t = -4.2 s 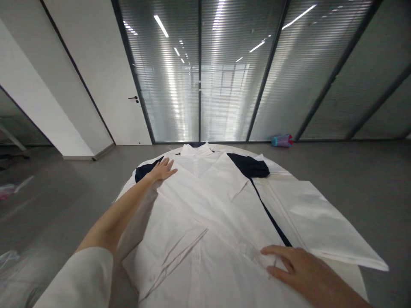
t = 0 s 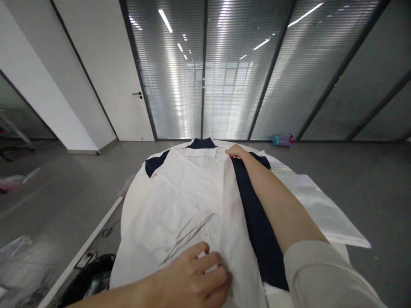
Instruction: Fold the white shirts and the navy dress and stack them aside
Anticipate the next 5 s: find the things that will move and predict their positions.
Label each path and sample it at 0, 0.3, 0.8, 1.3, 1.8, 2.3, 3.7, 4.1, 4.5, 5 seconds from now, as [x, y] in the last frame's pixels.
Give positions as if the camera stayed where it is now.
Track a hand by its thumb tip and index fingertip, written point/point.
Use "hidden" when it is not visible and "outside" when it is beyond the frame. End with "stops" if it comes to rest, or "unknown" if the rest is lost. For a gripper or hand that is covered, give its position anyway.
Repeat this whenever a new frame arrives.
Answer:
white shirt: [193, 222] [182, 222] [189, 224] [183, 221] [183, 214] [185, 225] [201, 215] stops
left hand: [225, 284]/[222, 286] [182, 282]/[190, 279] unknown
right hand: [225, 154]/[228, 156] [203, 160]/[207, 156] [202, 160]/[204, 160] [202, 152]/[206, 150] [199, 153]/[206, 148] [150, 207]/[140, 209] [204, 291]/[214, 290] [205, 296]/[212, 289] [203, 296]/[213, 289] [206, 305]/[216, 300]

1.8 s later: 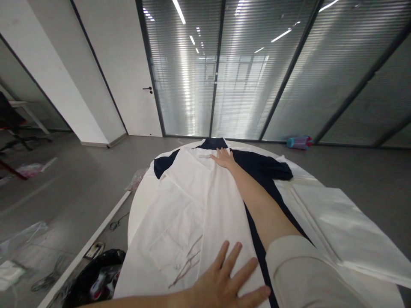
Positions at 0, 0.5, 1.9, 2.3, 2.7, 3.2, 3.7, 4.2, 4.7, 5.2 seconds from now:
white shirt: [193, 222] [196, 237] [213, 226] [211, 224] [211, 224] [211, 227] [212, 232] [218, 243] [217, 254] [220, 242]
left hand: outside/[270, 291] [140, 189]/[139, 190] [212, 157]/[214, 158] [207, 147]/[207, 147] [215, 157]/[213, 157] [217, 160]/[216, 157] [223, 188]/[227, 178] outside/[211, 277] outside [171, 289]/[192, 274]
right hand: [211, 155]/[218, 149] [159, 213]/[148, 214] outside outside outside outside outside outside outside [275, 303]/outside

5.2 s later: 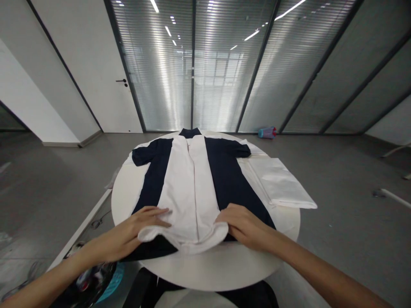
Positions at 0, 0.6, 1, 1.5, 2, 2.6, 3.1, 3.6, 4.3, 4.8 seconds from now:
white shirt: [188, 195] [189, 176] [188, 176] [187, 171] [189, 176] [188, 173] [188, 174] [189, 168] [212, 183] [222, 220]
left hand: [152, 229]/[168, 220] [168, 187]/[172, 185] [170, 188]/[164, 176] [182, 184]/[188, 176] [169, 176]/[166, 167] [180, 185]/[185, 174] [168, 204]/[180, 198] [162, 192]/[170, 186] [202, 218]/[215, 205] [178, 170]/[172, 172]
right hand: [221, 220]/[216, 227] [210, 180]/[210, 184] [210, 184]/[210, 182] [192, 188]/[192, 174] [203, 181]/[205, 171] [193, 185]/[192, 172] [209, 203]/[202, 199] [212, 187]/[208, 184] [263, 185]/[250, 182] [263, 236]/[268, 227]

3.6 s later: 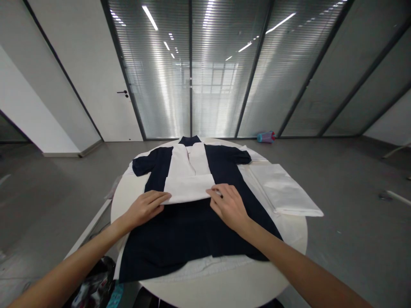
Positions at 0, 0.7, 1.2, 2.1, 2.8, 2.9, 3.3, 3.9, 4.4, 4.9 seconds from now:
white shirt: [189, 178] [214, 194] [226, 231] [212, 201] [209, 202] [210, 203] [213, 205] [209, 178] [208, 178] [206, 175]
left hand: [162, 203]/[171, 197] [205, 233]/[218, 219] [179, 179]/[172, 182] [222, 255]/[223, 249] [205, 233]/[216, 213] [201, 231]/[214, 217] [182, 236]/[204, 222] [192, 180]/[192, 186] [189, 180]/[183, 169] [208, 190]/[209, 179]
right hand: [214, 197]/[210, 193] [265, 195]/[252, 192] [269, 249]/[274, 238] [211, 145]/[204, 139] [223, 238]/[213, 215] [234, 235]/[220, 218] [253, 229]/[236, 220] [230, 181]/[232, 187] [229, 179]/[231, 177] [209, 191]/[208, 179]

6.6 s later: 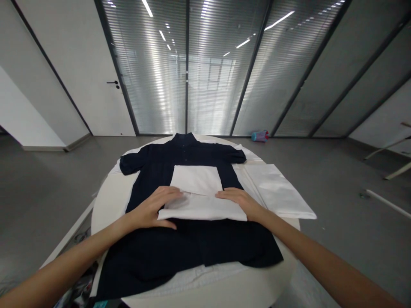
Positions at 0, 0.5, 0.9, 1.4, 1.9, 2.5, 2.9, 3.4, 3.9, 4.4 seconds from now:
white shirt: [199, 195] [197, 177] [197, 177] [196, 181] [197, 178] [307, 163] [283, 183] [277, 184] [276, 173] [276, 173]
folded white shirt: [279, 190] [279, 190] [279, 190] [279, 190] [279, 190] [279, 190] [279, 190] [279, 205] [284, 197] [284, 197]
left hand: [177, 223]/[183, 195] [179, 173]/[171, 164] [178, 177]/[172, 167] [192, 168]/[195, 165] [180, 164]/[181, 159] [255, 148]/[261, 146] [249, 165]/[256, 162] unknown
right hand: [229, 212]/[216, 198] [216, 173]/[219, 181] [218, 175]/[221, 172] [201, 169]/[200, 164] [210, 169]/[214, 168] [307, 180]/[293, 167] [274, 205]/[270, 192] [289, 184]/[283, 186] [289, 171]/[290, 169] [225, 194]/[222, 180]

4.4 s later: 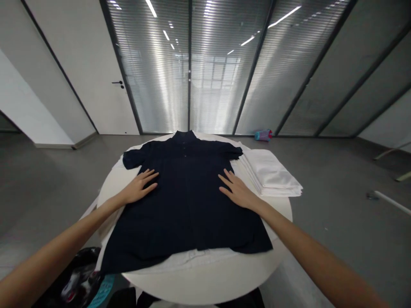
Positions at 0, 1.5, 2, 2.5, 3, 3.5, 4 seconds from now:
navy dress: [187, 195] [185, 207] [185, 211] [186, 210] [187, 210] [189, 209] [188, 204]
left hand: [158, 183]/[160, 174] [87, 279]/[104, 271] [157, 292]/[167, 277] [186, 306]/[197, 289] [139, 259]/[141, 228] [128, 152]/[127, 149] [159, 152]/[156, 149]
right hand: [220, 188]/[219, 175] [274, 245]/[269, 238] [233, 279]/[226, 262] [204, 291]/[205, 293] [225, 245]/[219, 216] [225, 256]/[219, 225] [226, 254]/[218, 223]

